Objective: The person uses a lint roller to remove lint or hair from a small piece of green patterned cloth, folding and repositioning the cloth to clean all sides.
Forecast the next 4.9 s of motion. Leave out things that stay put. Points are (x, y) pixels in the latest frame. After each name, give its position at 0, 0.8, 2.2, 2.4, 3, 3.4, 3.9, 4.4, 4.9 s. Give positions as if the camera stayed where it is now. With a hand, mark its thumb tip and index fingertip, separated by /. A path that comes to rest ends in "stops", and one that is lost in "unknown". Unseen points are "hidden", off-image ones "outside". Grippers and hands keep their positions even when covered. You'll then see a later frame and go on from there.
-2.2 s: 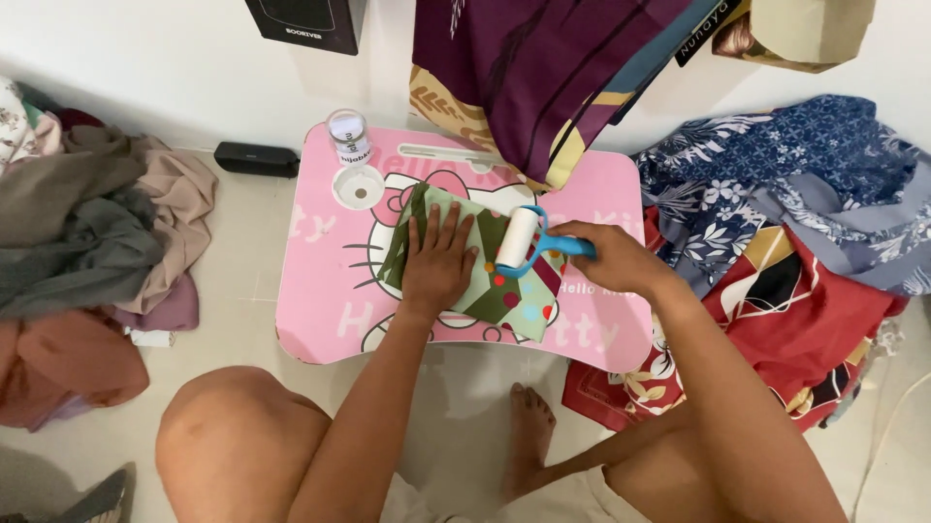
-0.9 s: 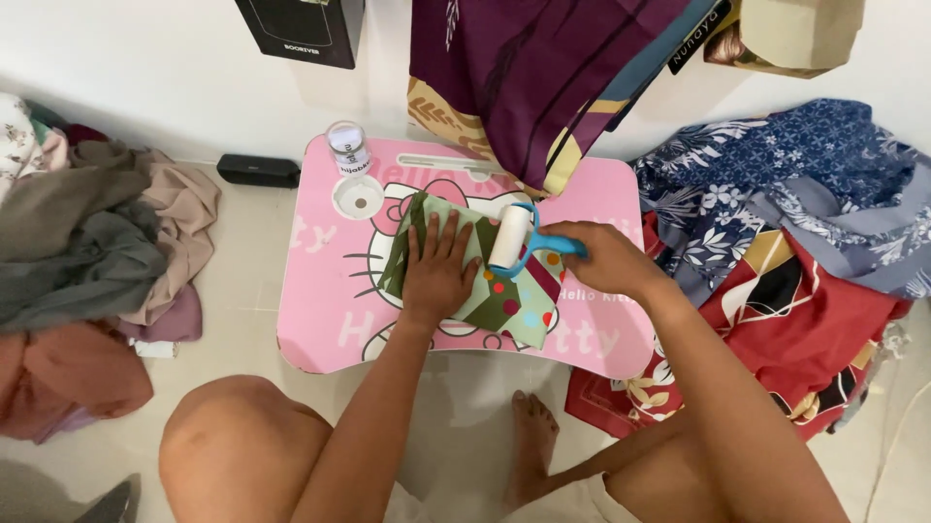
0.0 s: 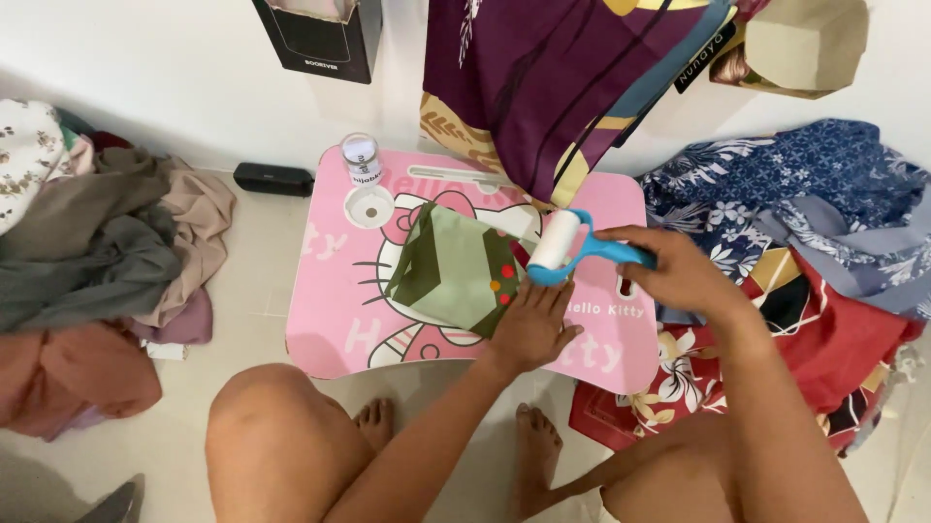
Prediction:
blue lint roller with white roll: (576, 247) (452, 223) (482, 307) (455, 298) (483, 269) (443, 247) (513, 219) (485, 299) (540, 306)
left hand: (584, 331)/(573, 284) (590, 336)/(581, 295) (510, 320)/(485, 299) (518, 318)/(513, 298) (596, 329)/(575, 322) (593, 326)/(575, 315) (501, 295)/(514, 263) (440, 272)/(447, 243) (440, 273)/(446, 244)
right hand: (620, 274)/(593, 240) (483, 245)/(462, 218) (504, 312)/(473, 294) (489, 313)/(462, 299) (517, 288)/(490, 265) (478, 268)/(453, 244) (553, 249)/(529, 214) (524, 319)/(494, 295) (579, 317)/(545, 299)

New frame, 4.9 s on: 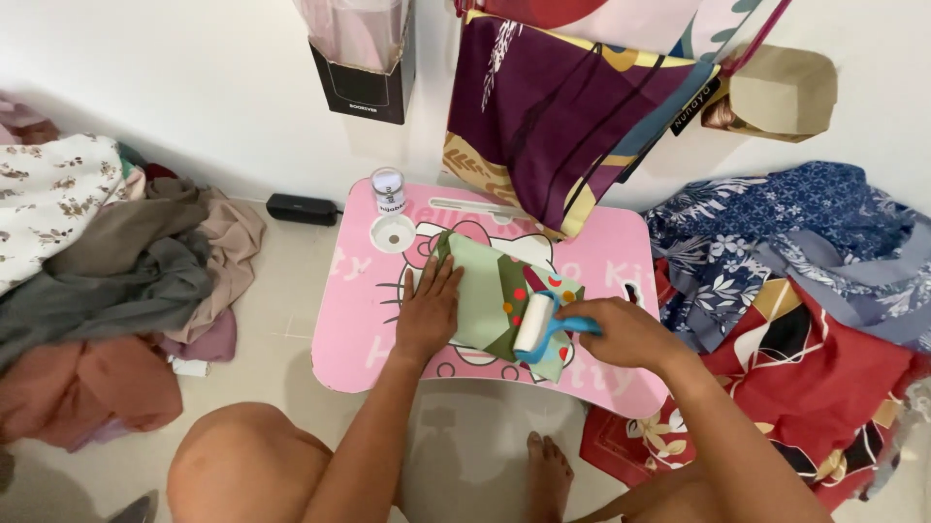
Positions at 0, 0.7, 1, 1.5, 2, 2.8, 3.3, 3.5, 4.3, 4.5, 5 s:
blue lint roller with white roll: (548, 325) (559, 292) (554, 296) (541, 331) (534, 282) (533, 306) (598, 338) (679, 246) (778, 127) (778, 133) (777, 136)
left hand: (454, 296)/(460, 269) (455, 296)/(460, 271) (459, 291)/(459, 268) (470, 287)/(464, 261) (470, 288)/(464, 260) (470, 288)/(464, 260) (471, 290)/(464, 260) (474, 291)/(465, 262) (473, 291)/(465, 261) (487, 299)/(477, 265) (535, 387)/(545, 344)
right hand: (585, 336)/(553, 320) (598, 310)/(571, 292) (591, 314)/(563, 294) (579, 347)/(551, 327) (569, 301)/(542, 277) (576, 329)/(548, 305) (636, 354)/(607, 331) (719, 298)/(719, 253) (773, 166)/(800, 136) (771, 173)/(800, 143) (704, 263)/(712, 233)

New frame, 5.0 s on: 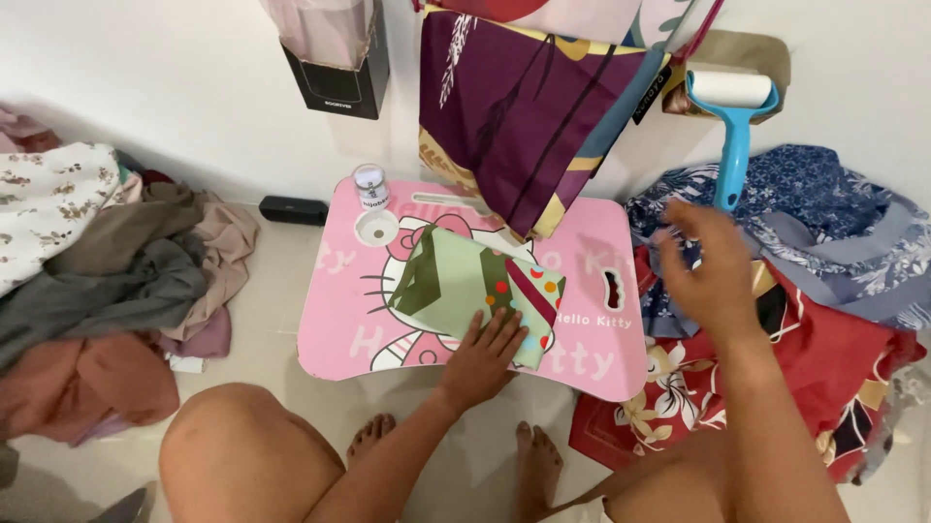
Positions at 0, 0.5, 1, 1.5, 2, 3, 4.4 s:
green patterned cloth: (474, 295) (475, 295) (477, 297) (468, 296) (506, 309) (519, 214) (477, 340)
left hand: (518, 371)/(526, 327) (510, 374)/(504, 320) (517, 361)/(520, 329) (502, 345)/(512, 320) (439, 294)/(441, 294) (443, 221)/(445, 207) (434, 387)/(471, 376)
right hand: (663, 235)/(669, 206) (528, 378)/(517, 333) (526, 368)/(518, 345) (531, 336)/(519, 322) (574, 274)/(577, 298) (600, 227)/(598, 224) (514, 436)/(487, 352)

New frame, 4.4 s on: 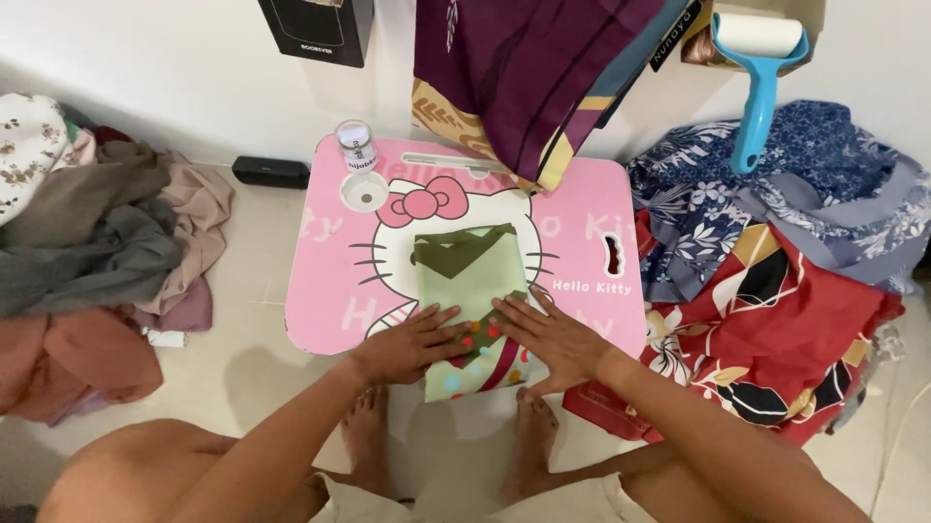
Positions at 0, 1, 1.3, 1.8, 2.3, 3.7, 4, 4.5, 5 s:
green patterned cloth: (477, 309) (466, 267) (468, 266) (471, 267) stops
left hand: (432, 357)/(471, 347) (433, 269)/(430, 274) (431, 265)/(429, 268) (436, 263)/(423, 254) (434, 261)/(410, 236) (440, 252)/(434, 235) (467, 260)/(454, 228) (471, 263)/(453, 226) (489, 272)/(474, 228)
right hand: (516, 406)/(488, 322) (503, 258)/(500, 276) (510, 269)/(515, 276) (523, 271)/(532, 255) (520, 280)/(515, 258) (509, 273)/(519, 240) (469, 270)/(485, 234) (483, 274)/(514, 233) (606, 188)/(642, 142)

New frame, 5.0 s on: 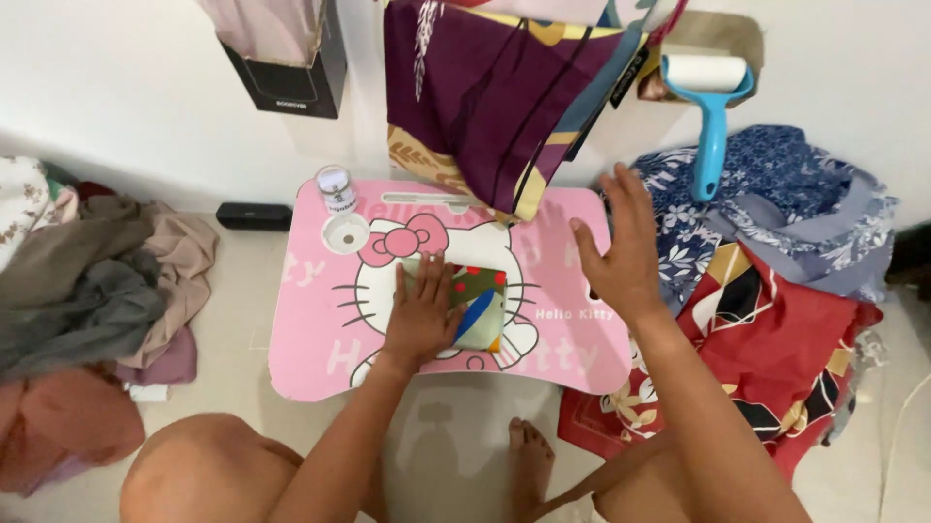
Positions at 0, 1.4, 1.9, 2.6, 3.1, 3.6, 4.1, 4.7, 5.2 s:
blue lint roller with white roll: (710, 102) (483, 249) (415, 278) (417, 310) (451, 314) (416, 293) (458, 280) (475, 290) (511, 318)
left hand: (468, 307)/(451, 264) (541, 379)/(514, 295) (536, 375)/(516, 308) (531, 366)/(513, 324) (532, 373)/(522, 319) (533, 365)/(521, 309) (426, 295)/(422, 264) stops
right hand: (571, 221)/(600, 177) (524, 267)/(502, 236) (445, 283)/(424, 267) (449, 326)/(427, 308) (482, 323)/(455, 305) (450, 300)/(428, 278) (492, 291)/(468, 268) (514, 305)/(486, 284) (550, 328)/(522, 315)

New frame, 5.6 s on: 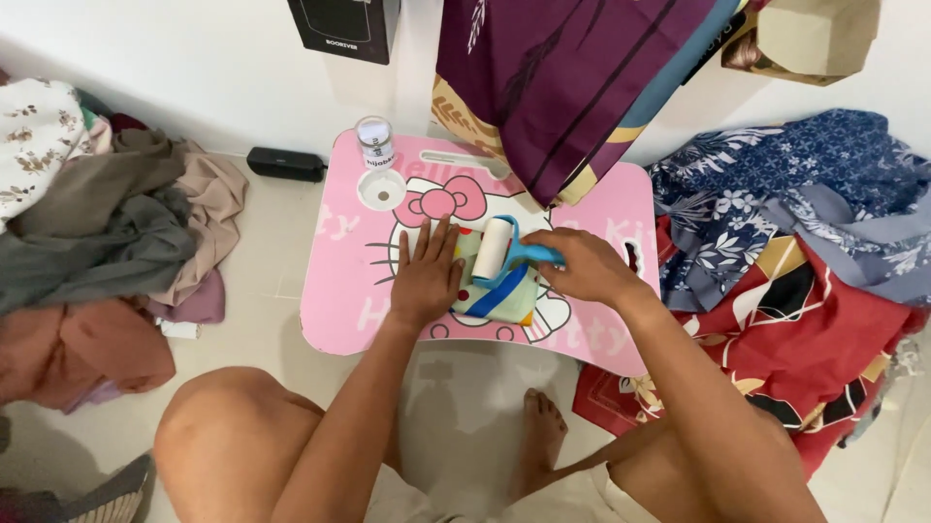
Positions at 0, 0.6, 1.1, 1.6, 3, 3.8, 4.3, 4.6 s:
blue lint roller with white roll: (508, 251) (491, 284) (543, 273) (560, 266) (880, 52) (805, 73) stops
left hand: (463, 260)/(458, 228) (464, 260)/(457, 228) (464, 260)/(457, 228) (464, 260)/(458, 228) (484, 278)/(460, 223) (512, 343)/(527, 287) (537, 328)/(524, 264) (469, 259)/(467, 228)
right hand: (545, 265)/(520, 244) (530, 296)/(503, 274) (585, 290)/(558, 267) (594, 281)/(570, 260) (847, 114)/(895, 79) (830, 131)/outside (569, 267)/(560, 245) (531, 272)/(528, 244)

